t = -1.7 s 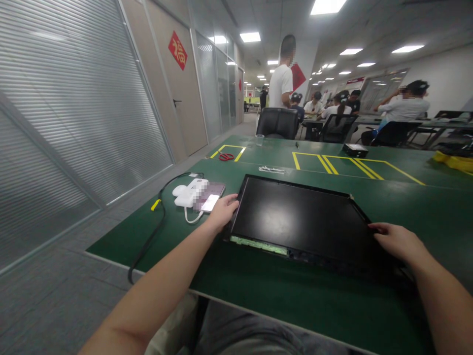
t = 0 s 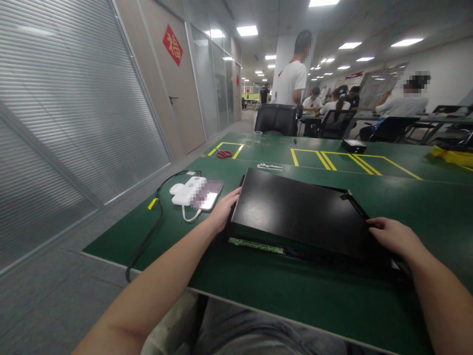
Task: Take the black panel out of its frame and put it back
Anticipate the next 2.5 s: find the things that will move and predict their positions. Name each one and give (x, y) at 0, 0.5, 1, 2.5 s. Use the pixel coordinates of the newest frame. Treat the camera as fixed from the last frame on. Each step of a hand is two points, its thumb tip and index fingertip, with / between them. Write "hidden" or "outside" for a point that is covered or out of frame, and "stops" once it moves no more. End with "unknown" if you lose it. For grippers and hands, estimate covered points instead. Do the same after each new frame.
black flat panel: (299, 211) (299, 211) (299, 206) (359, 193)
left hand: (244, 195)/(246, 188) (247, 202)/(249, 186) (246, 203)/(250, 183) (257, 221)/(258, 201)
right hand: (370, 228)/(365, 225) (370, 227)/(365, 224) (365, 220)/(366, 217) (428, 212)/(434, 211)

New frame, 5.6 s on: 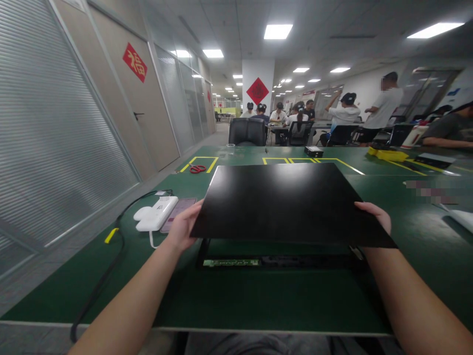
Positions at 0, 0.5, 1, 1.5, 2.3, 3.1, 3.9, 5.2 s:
black flat panel: (282, 200) (258, 207) (260, 209) (261, 210) (261, 210) (265, 215) (269, 217) (273, 223)
left hand: (204, 208)/(212, 198) (196, 207)/(200, 195) (204, 210)/(208, 195) (204, 211)/(208, 196) (208, 212)/(209, 196) (212, 215)/(205, 206) (218, 217)/(211, 211) (218, 228)/(214, 222)
right hand: (351, 206)/(348, 201) (324, 214)/(317, 208) (325, 213)/(326, 207) (326, 214)/(326, 206) (328, 214)/(327, 207) (328, 214)/(328, 208) (333, 211)/(331, 210) unknown

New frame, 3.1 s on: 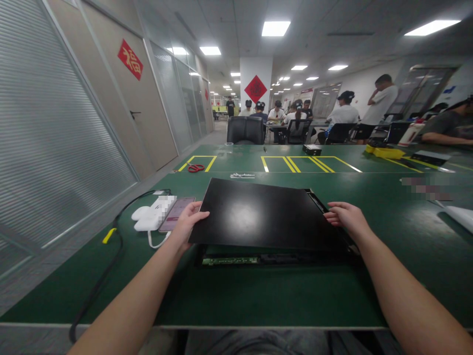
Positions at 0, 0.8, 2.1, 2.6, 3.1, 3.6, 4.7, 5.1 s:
black flat panel: (265, 213) (268, 216) (272, 221) (271, 221) (271, 221) (271, 221) (269, 216) (269, 213)
left hand: (211, 214)/(204, 205) (217, 216)/(210, 210) (218, 226)/(214, 221) (221, 231)/(221, 221) (213, 225)/(210, 221) (209, 225)/(213, 221) (213, 215)/(204, 206) (217, 212)/(215, 206)

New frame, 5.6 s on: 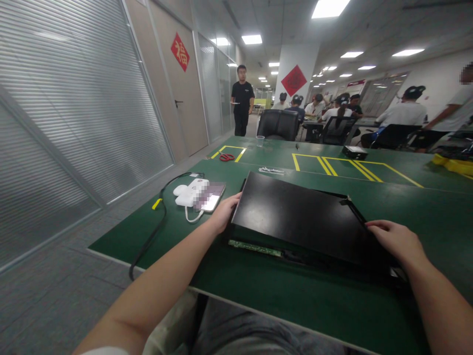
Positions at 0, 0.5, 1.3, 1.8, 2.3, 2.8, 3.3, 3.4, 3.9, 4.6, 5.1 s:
black flat panel: (299, 212) (298, 212) (303, 206) (321, 201) (335, 208) (389, 199) (413, 211) (415, 214) (403, 209) (398, 206) (367, 197)
left hand: (245, 201)/(250, 192) (249, 206)/(249, 194) (251, 205)/(251, 187) (240, 198)/(244, 184) (249, 207)/(248, 198) (248, 212)/(250, 202) (247, 213)/(250, 205) (247, 213)/(251, 205) (246, 213)/(250, 206) (247, 213)/(251, 207) (246, 205)/(247, 199)
right hand: (370, 227)/(366, 228) (369, 227)/(365, 228) (366, 220)/(368, 225) (398, 219)/(394, 214) (413, 221)/(418, 221) (439, 221)/(447, 222) outside/(467, 235) outside/(467, 239) (431, 231)/(438, 230) (424, 229)/(436, 224) (424, 223)/(438, 223)

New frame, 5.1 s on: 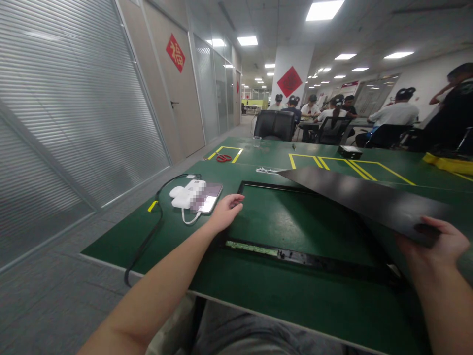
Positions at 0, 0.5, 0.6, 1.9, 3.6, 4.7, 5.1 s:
black flat panel: (362, 195) (324, 206) (318, 208) (296, 212) (295, 217) stops
left hand: (243, 206)/(244, 199) (235, 194)/(243, 193) (236, 197)/(243, 191) (236, 199)/(236, 190) (239, 212)/(240, 205) (240, 216)/(241, 208) (238, 214)/(239, 201)
right hand: (417, 220)/(430, 219) (403, 220)/(406, 213) (394, 216)/(390, 210) (375, 214)/(366, 211) unknown

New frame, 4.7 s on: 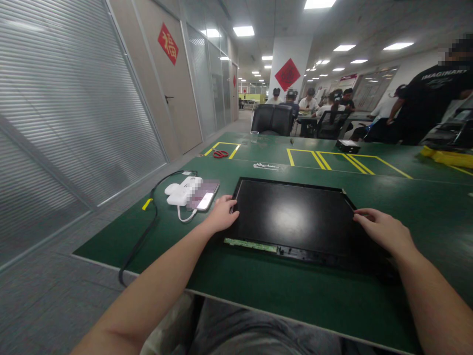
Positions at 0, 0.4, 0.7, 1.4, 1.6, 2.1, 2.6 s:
left hand: (237, 213)/(238, 205) (236, 211)/(236, 197) (232, 207)/(230, 203) (235, 203)/(241, 201) (241, 200)/(242, 194) (237, 198)/(236, 191) (243, 200)/(231, 188)

